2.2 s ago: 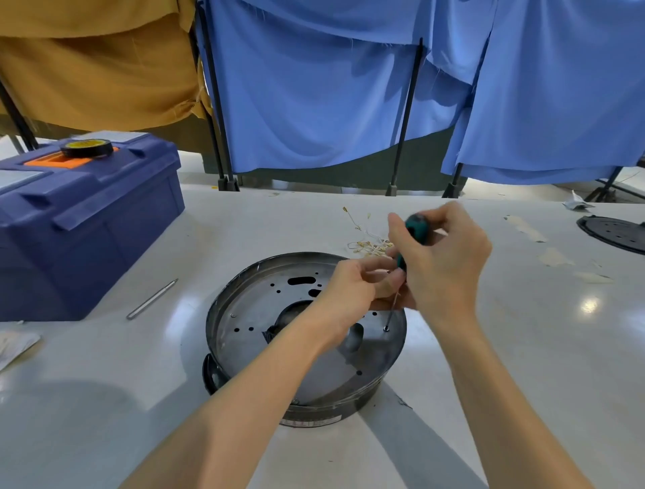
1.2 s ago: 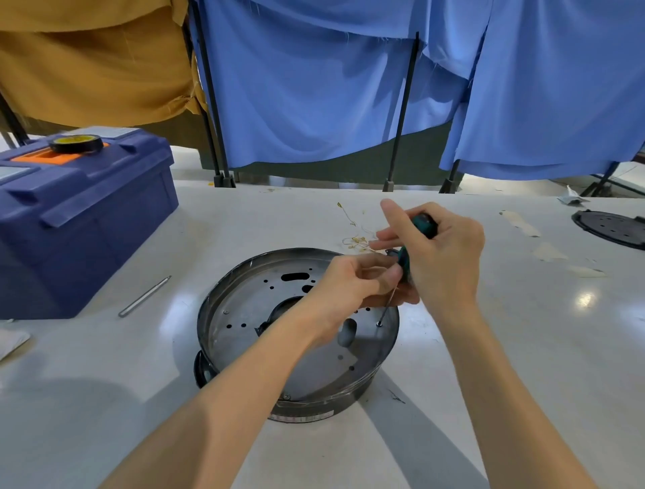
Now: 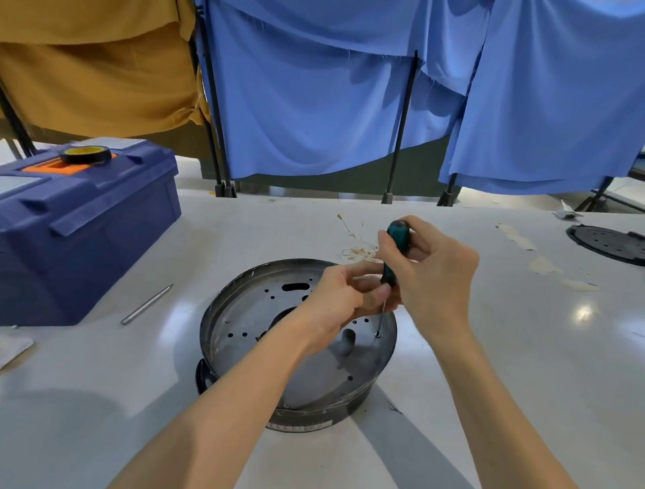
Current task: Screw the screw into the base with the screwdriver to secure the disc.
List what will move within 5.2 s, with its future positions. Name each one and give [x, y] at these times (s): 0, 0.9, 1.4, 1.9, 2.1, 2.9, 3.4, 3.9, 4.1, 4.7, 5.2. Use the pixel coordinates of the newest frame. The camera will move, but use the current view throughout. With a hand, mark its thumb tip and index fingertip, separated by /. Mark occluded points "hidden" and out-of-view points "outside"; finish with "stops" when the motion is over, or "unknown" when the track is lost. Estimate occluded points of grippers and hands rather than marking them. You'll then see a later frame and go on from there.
teal-handled screwdriver: [389, 274] [396, 295] [390, 290] [402, 282] [396, 290] [464, 349] [446, 321] [418, 322] [411, 274] hidden hidden
round black base with perforated metal disc: [297, 343] [299, 351] [301, 364] [311, 344] [301, 348] [293, 346] stops
small silver screw: hidden hidden hidden hidden hidden [438, 302] [390, 282] [366, 280] [362, 284] hidden hidden
left hand: [386, 294]/[394, 274] [354, 332]/[347, 299] [346, 322]/[322, 304] [356, 307]/[369, 295] [352, 316]/[363, 287] [370, 336]/[346, 289] [365, 308]/[363, 287] [364, 284]/[364, 281] [360, 288]/[362, 291] [370, 305]/[374, 309] [370, 307]/[374, 312]
right hand: [381, 232]/[388, 228] [386, 308]/[404, 307] [376, 298]/[378, 294] [386, 289]/[391, 287] [391, 303]/[400, 303] [445, 311]/[453, 312] [396, 283]/[398, 288] [364, 277]/[373, 282] [376, 264]/[385, 280] [376, 286]/[373, 303] [376, 286]/[372, 305]

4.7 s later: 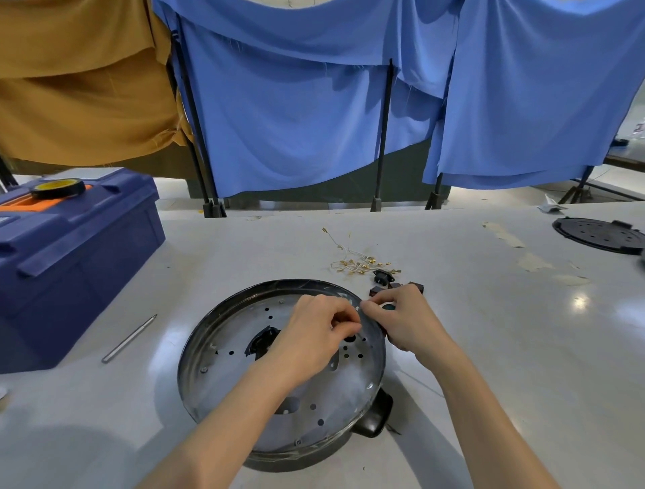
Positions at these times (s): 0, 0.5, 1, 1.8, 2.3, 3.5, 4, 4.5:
teal-handled screwdriver: hidden hidden [417, 357] [418, 356] [419, 360] hidden [429, 360] [412, 382]
round black base with perforated metal disc: [282, 373] [282, 373] [285, 373] [284, 373] [285, 373] [284, 362] [285, 365] [269, 353]
left hand: [359, 322]/[363, 326] [359, 323]/[364, 328] [366, 331]/[367, 328] [363, 336]/[366, 337] [361, 341]/[358, 344] [376, 366]/[370, 334] [379, 356]/[376, 340] [360, 344]/[347, 336]
right hand: [365, 301]/[362, 319] [364, 301]/[362, 321] [365, 302]/[370, 327] [364, 301]/[371, 327] [362, 298]/[382, 329] [430, 308]/[422, 303] [386, 326]/[385, 327] [371, 342]/[367, 342]

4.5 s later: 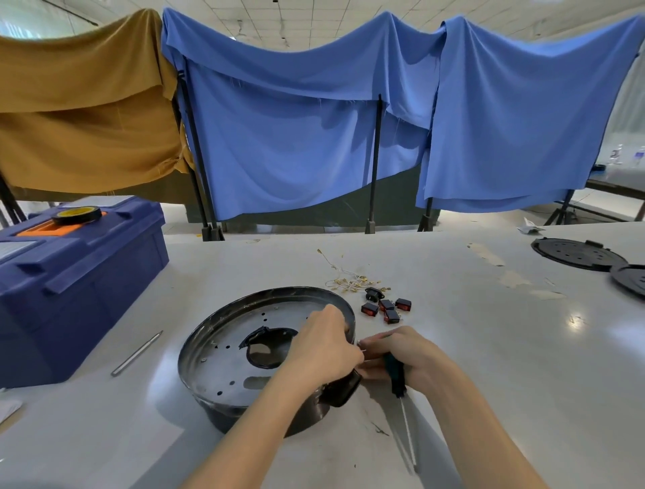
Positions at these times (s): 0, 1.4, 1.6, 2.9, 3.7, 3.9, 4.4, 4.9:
teal-handled screwdriver: [399, 389] [359, 323] [348, 319] [320, 313] [315, 317] [312, 318] [294, 319] [321, 324]
round black base with perforated metal disc: [268, 360] [256, 314] [248, 310] [232, 311] [238, 310] [238, 310] [237, 310] [252, 311]
left hand: [350, 352]/[337, 344] [293, 252]/[291, 249] [279, 250]/[278, 249] [249, 254]/[251, 257] [256, 257]/[260, 257] [257, 256]/[259, 257] [250, 257]/[255, 260] [277, 255]/[279, 253]
right hand: [361, 353]/[358, 353] [339, 265]/[333, 263] [326, 266]/[321, 265] [292, 255]/[289, 262] [292, 259]/[288, 263] [292, 260]/[288, 259] [284, 257]/[281, 259] [309, 263]/[312, 262]

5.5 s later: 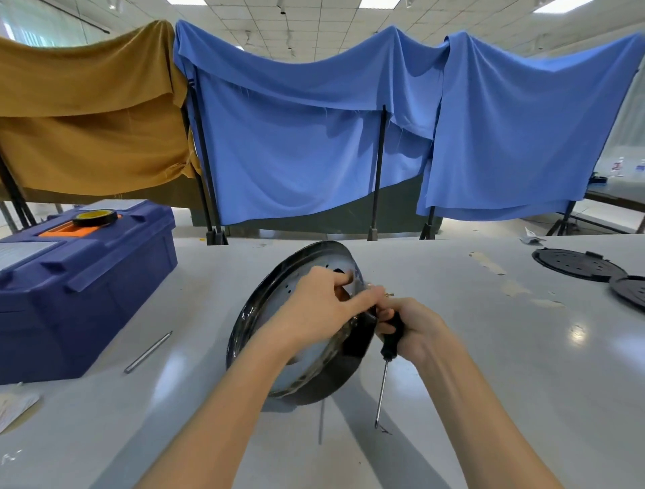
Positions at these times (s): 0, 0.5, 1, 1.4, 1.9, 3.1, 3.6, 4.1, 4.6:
teal-handled screwdriver: [389, 351] [388, 369] [389, 374] [389, 374] [389, 376] [388, 374] [387, 375] [387, 381] [398, 384]
round black base with perforated metal disc: [301, 325] [299, 330] [300, 331] [301, 333] [300, 334] [299, 332] [299, 335] [298, 341] [281, 348]
left hand: [379, 286]/[354, 306] [357, 292]/[361, 287] [355, 286]/[365, 281] [342, 296]/[351, 292] [341, 297]/[354, 292] [357, 299]/[364, 299] [357, 300]/[364, 298] [363, 321]/[368, 301] [347, 336]/[356, 312]
right hand: [365, 297]/[362, 295] [372, 312]/[365, 311] [374, 317]/[370, 318] [374, 321]/[366, 318] [373, 320]/[363, 314] [373, 322]/[368, 322] [371, 321]/[365, 320] [367, 338]/[373, 339] [359, 343]/[356, 351]

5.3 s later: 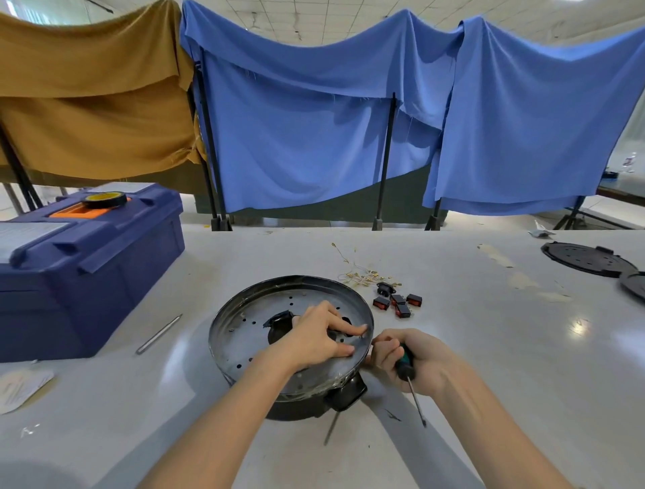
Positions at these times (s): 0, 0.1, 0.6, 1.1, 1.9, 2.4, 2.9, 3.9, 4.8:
teal-handled screwdriver: [406, 371] [409, 369] [426, 319] [402, 295] [387, 283] [363, 286] [358, 285] [364, 283] [362, 281]
left hand: [359, 346]/[370, 325] [359, 346]/[370, 325] [358, 350]/[368, 327] [356, 351]/[361, 311] [356, 352]/[362, 312] [374, 303]/[373, 283] [369, 294]/[370, 285] [370, 290]/[378, 288] [362, 288]/[375, 293]
right hand: [374, 343]/[379, 338] [374, 341]/[379, 336] [424, 281]/[428, 284] [431, 236]/[417, 260] [400, 234]/[381, 263] [342, 252]/[352, 254] [347, 254]/[345, 244] [356, 253]/[352, 242] [356, 252]/[355, 240]

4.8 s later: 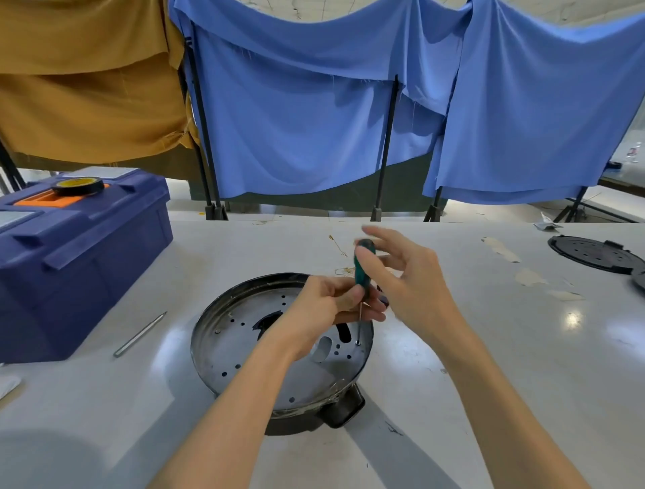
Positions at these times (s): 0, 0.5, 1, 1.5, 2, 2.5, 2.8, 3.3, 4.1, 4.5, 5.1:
teal-handled screwdriver: [362, 282] [358, 285] [369, 288] [374, 288] [374, 289] [372, 287] [368, 285] [365, 288] [379, 289] [366, 285] [368, 285]
left hand: [362, 289]/[376, 294] [360, 298]/[376, 299] [366, 294]/[380, 296] [373, 297]/[387, 298] [371, 298]/[383, 296] [372, 302]/[385, 298] [379, 299]/[377, 285] [371, 300]/[376, 291] [378, 300]/[390, 295] [379, 295]/[382, 289] [375, 299]/[378, 287]
right hand: [356, 251]/[355, 237] [341, 248]/[355, 241] [348, 237]/[369, 265] [355, 247]/[366, 258] [356, 244]/[369, 257] [360, 248]/[374, 247] [358, 245]/[367, 251] [353, 251]/[359, 250] [368, 238]/[387, 266] [360, 243]/[368, 254] [363, 247]/[374, 251]

